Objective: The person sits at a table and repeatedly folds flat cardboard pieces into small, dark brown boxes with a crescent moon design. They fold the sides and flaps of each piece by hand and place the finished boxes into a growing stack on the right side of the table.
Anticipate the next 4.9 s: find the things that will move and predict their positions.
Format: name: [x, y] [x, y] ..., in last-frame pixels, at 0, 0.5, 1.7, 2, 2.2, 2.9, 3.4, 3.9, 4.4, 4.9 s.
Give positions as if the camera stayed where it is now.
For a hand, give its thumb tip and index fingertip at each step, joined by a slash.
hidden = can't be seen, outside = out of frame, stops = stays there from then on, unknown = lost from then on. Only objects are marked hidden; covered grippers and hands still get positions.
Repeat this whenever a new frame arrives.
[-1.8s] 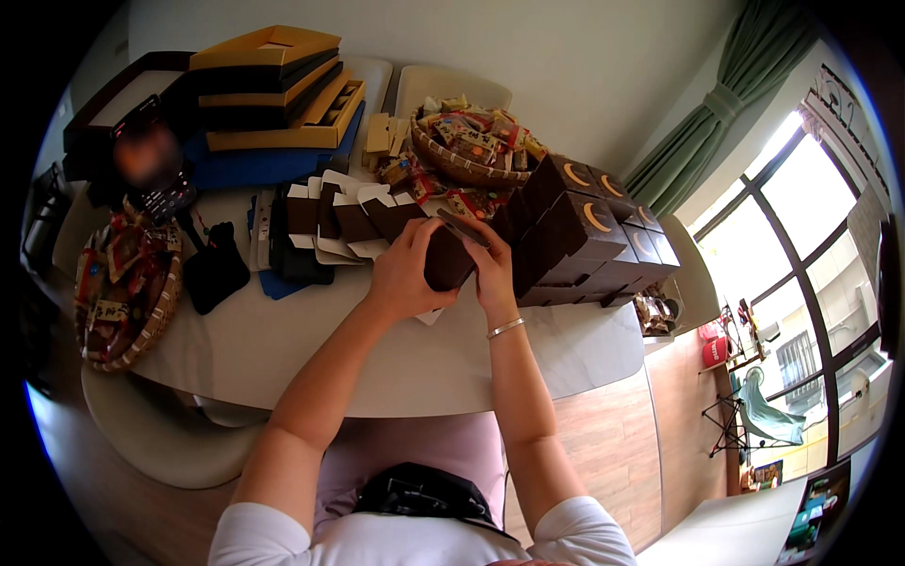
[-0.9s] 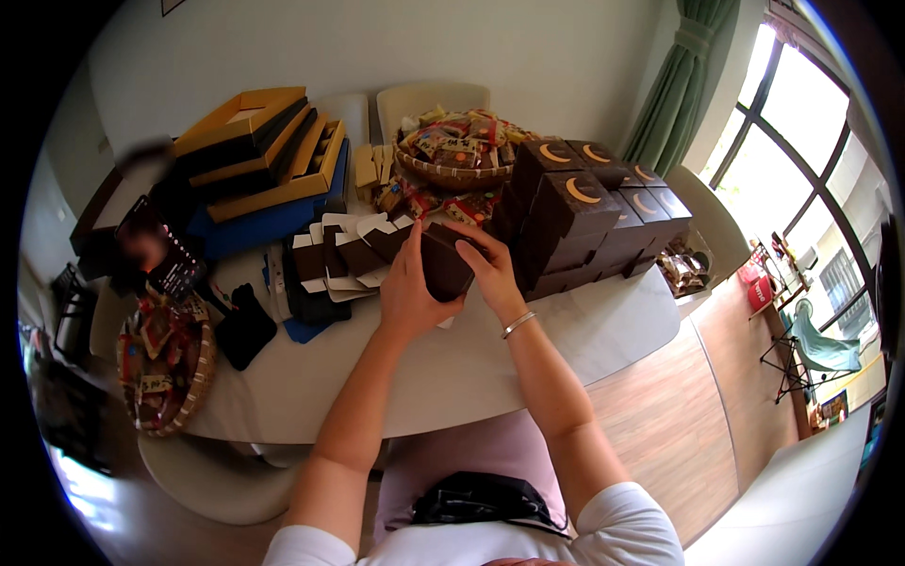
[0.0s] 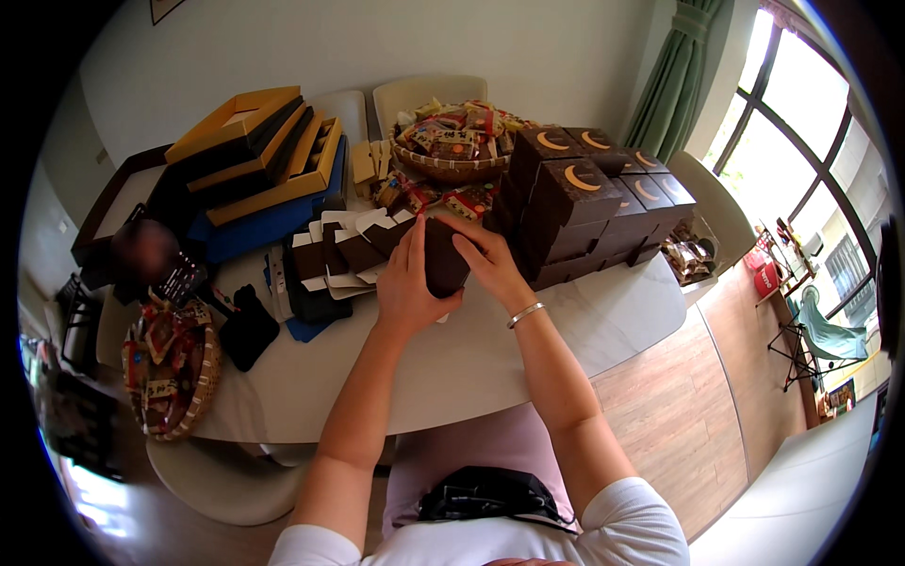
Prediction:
dark brown crescent moon box: [444, 258] [447, 262] [453, 271] [455, 245] [461, 264] [432, 236] [435, 244] [439, 250] [447, 263] [454, 257]
left hand: [455, 289]/[421, 214] [458, 291]/[427, 216] [455, 303]/[451, 247] [449, 277]/[427, 222] [441, 287]/[446, 235] [439, 250]/[418, 228] [397, 230]/[431, 228] [401, 231]/[425, 228] [421, 244]/[435, 243] [470, 290]/[433, 222]
right hand: [455, 238]/[443, 217] [443, 260]/[438, 221] [445, 281]/[441, 235] [460, 246]/[463, 202] [455, 240]/[468, 196] [458, 226]/[458, 211] [446, 259]/[450, 212] [466, 232]/[455, 213] [454, 241]/[446, 243] [467, 224]/[458, 231]

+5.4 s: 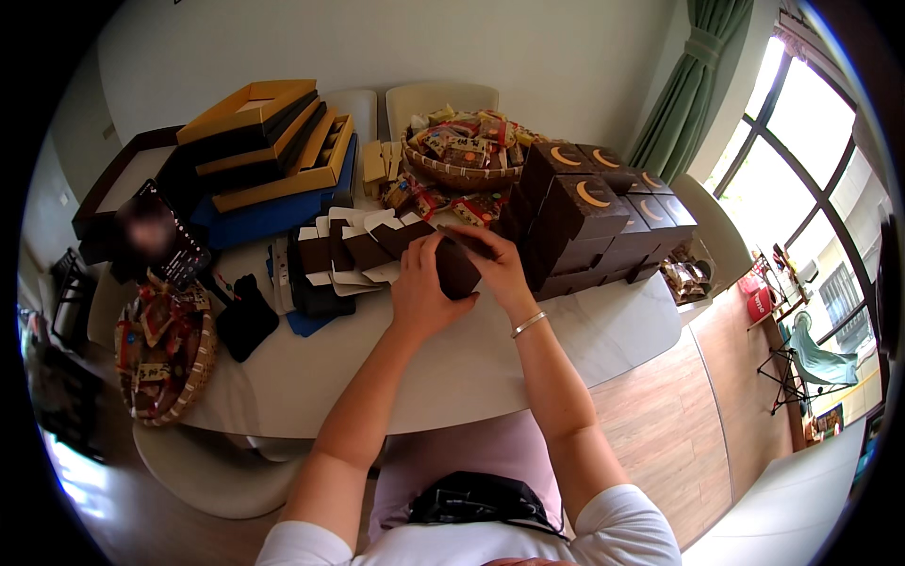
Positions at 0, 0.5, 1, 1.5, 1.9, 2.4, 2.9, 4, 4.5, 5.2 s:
dark brown crescent moon box: [455, 263] [453, 262] [454, 258] [450, 261] [457, 263] [463, 263] [450, 253] [674, 237] [629, 214] [636, 209]
dark brown crescent moon box: [399, 235] [399, 235] [399, 235] [399, 235] [399, 235] [399, 235] [399, 235] [399, 235] [399, 235] [414, 246]
left hand: [470, 295]/[441, 234] [468, 292]/[429, 222] [461, 289]/[436, 226] [459, 287]/[439, 226] [467, 290]/[452, 230] [476, 288]/[452, 235] [416, 241]/[453, 228] [635, 164]/[616, 135] [607, 180]/[578, 158] [397, 249]/[380, 228]
right hand: [462, 250]/[453, 225] [459, 246]/[451, 227] [465, 238]/[457, 220] [454, 249]/[449, 220] [454, 255]/[458, 229] [466, 251]/[465, 238] [449, 297]/[454, 231] [655, 264]/[694, 234] [604, 233]/[644, 199] [439, 295]/[439, 261]

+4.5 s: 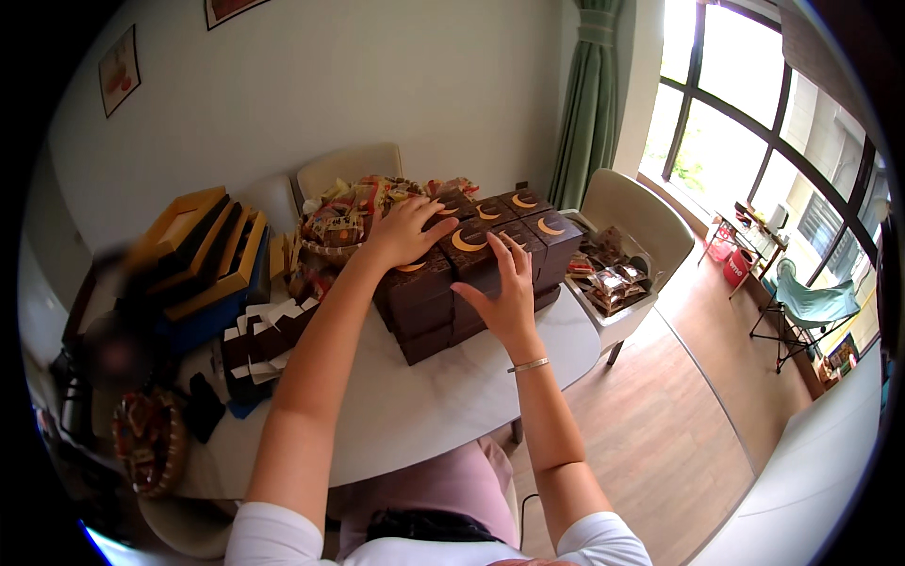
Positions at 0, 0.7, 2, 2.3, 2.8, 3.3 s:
dark brown crescent moon box: [287, 333] [313, 329] [318, 344] [318, 344] [322, 351] [321, 353]
left hand: [456, 225]/[438, 206] [306, 332]/[291, 315] [341, 344]/[313, 316] [333, 347]/[306, 311] [336, 355]/[305, 314] [311, 341]/[309, 323]
right hand: [459, 283]/[491, 234] [334, 371]/[329, 340] [328, 318]/[334, 305] [351, 301]/[337, 302] [347, 317]/[343, 319] [348, 302]/[343, 307]

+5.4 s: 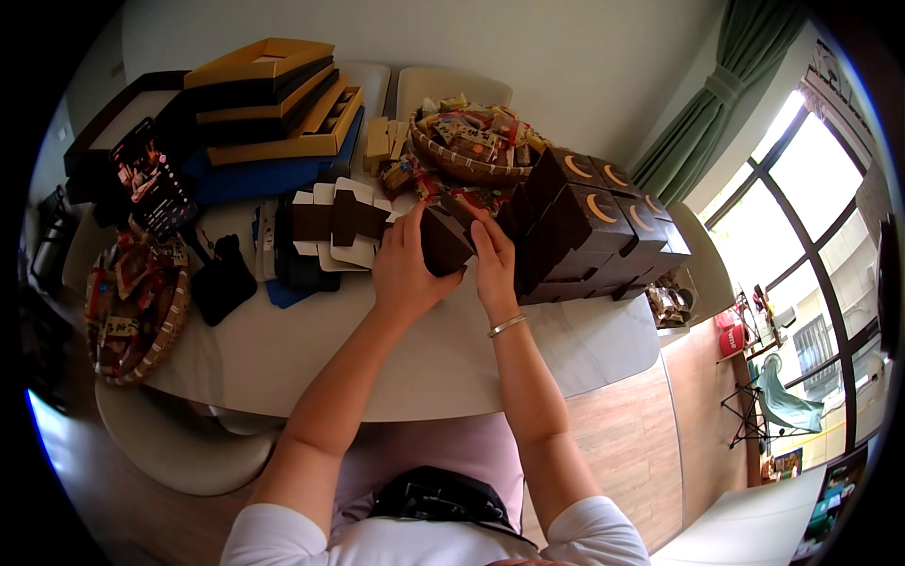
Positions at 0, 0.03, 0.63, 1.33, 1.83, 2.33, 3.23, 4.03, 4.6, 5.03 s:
dark brown crescent moon box: [447, 238] [447, 238] [445, 240] [453, 257] [446, 221] [450, 235] [446, 254] [447, 246] stops
left hand: [457, 269]/[423, 202] [456, 269]/[423, 203] [450, 266]/[433, 196] [449, 286]/[462, 232] [450, 237]/[389, 199] [444, 237]/[429, 206] [434, 232]/[440, 227] [454, 279]/[434, 219] [451, 272]/[437, 208] [452, 271]/[435, 216]
right hand: [471, 223]/[461, 205] [472, 222]/[463, 204] [450, 236]/[451, 209] [441, 257]/[445, 207] [481, 219]/[487, 204] [457, 236]/[464, 204] [467, 228]/[456, 223] [467, 226]/[459, 218] [473, 219]/[458, 206] [465, 230]/[460, 205]

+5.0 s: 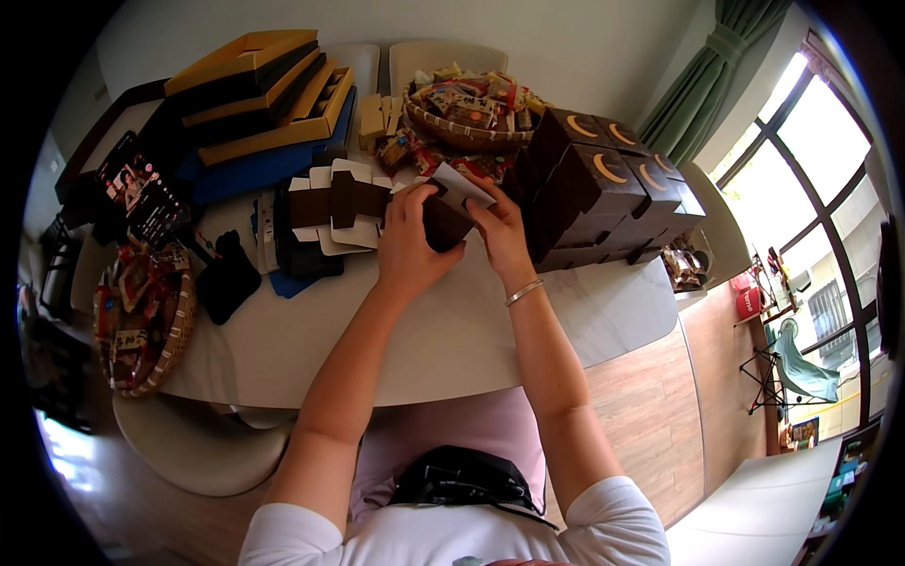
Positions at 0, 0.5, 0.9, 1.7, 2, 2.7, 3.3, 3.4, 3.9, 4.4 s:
dark brown crescent moon box: [448, 214] [452, 215] [446, 212] [445, 214] [450, 215] [444, 216] [448, 202] [445, 199] [421, 212] [428, 205]
left hand: [458, 244]/[435, 188] [458, 246]/[437, 187] [460, 244]/[422, 175] [461, 239]/[434, 174] [456, 237]/[443, 179] [465, 234]/[430, 184] [425, 192]/[425, 189] [440, 203]/[419, 189] [397, 186]/[400, 186] [380, 174]/[408, 165]
right hand: [467, 200]/[461, 175] [484, 186]/[461, 177] [462, 196]/[444, 185] [452, 205]/[448, 180] [447, 214]/[454, 181] [447, 218]/[444, 191] [440, 238]/[456, 169] [441, 231]/[461, 168] [427, 253]/[448, 169] [439, 251]/[463, 173]

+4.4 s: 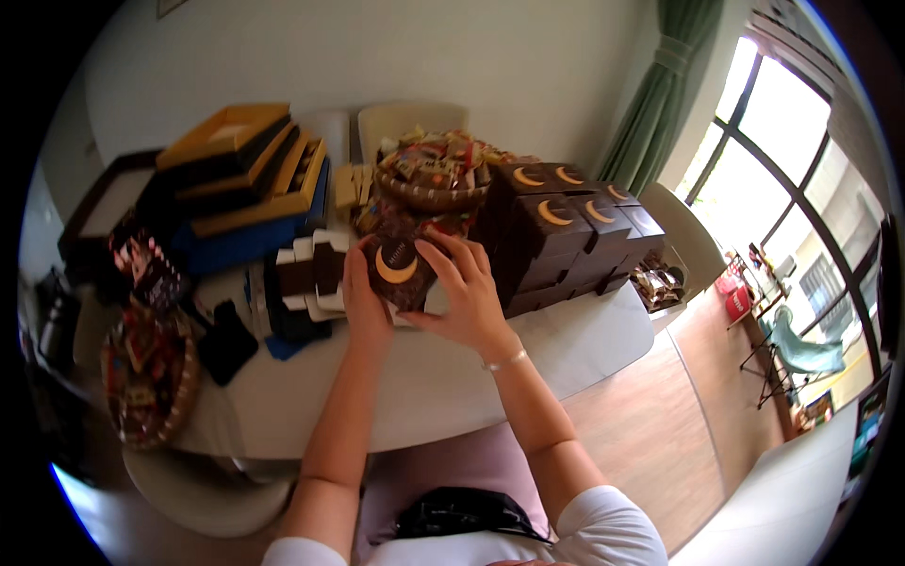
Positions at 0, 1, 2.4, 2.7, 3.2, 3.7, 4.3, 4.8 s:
dark brown crescent moon box: [399, 270] [601, 190] stops
dark brown cardboard box blank with white flaps: hidden hidden [391, 282] [401, 280] [438, 282] [426, 276] [433, 278] [431, 283]
left hand: [354, 247]/[377, 236] [587, 244]/[560, 172] [383, 287]/[362, 273] [387, 282]/[380, 271] [409, 285]/[428, 271] [420, 284]/[405, 267] [436, 299]/[414, 273] [437, 297]/[398, 258]
right hand: [411, 310]/[422, 241] [592, 203]/[621, 187] [419, 292]/[428, 277] [428, 275]/[439, 265] [448, 259]/[453, 240] [453, 255]/[438, 257] [467, 248]/[446, 248] [449, 258]/[440, 254]

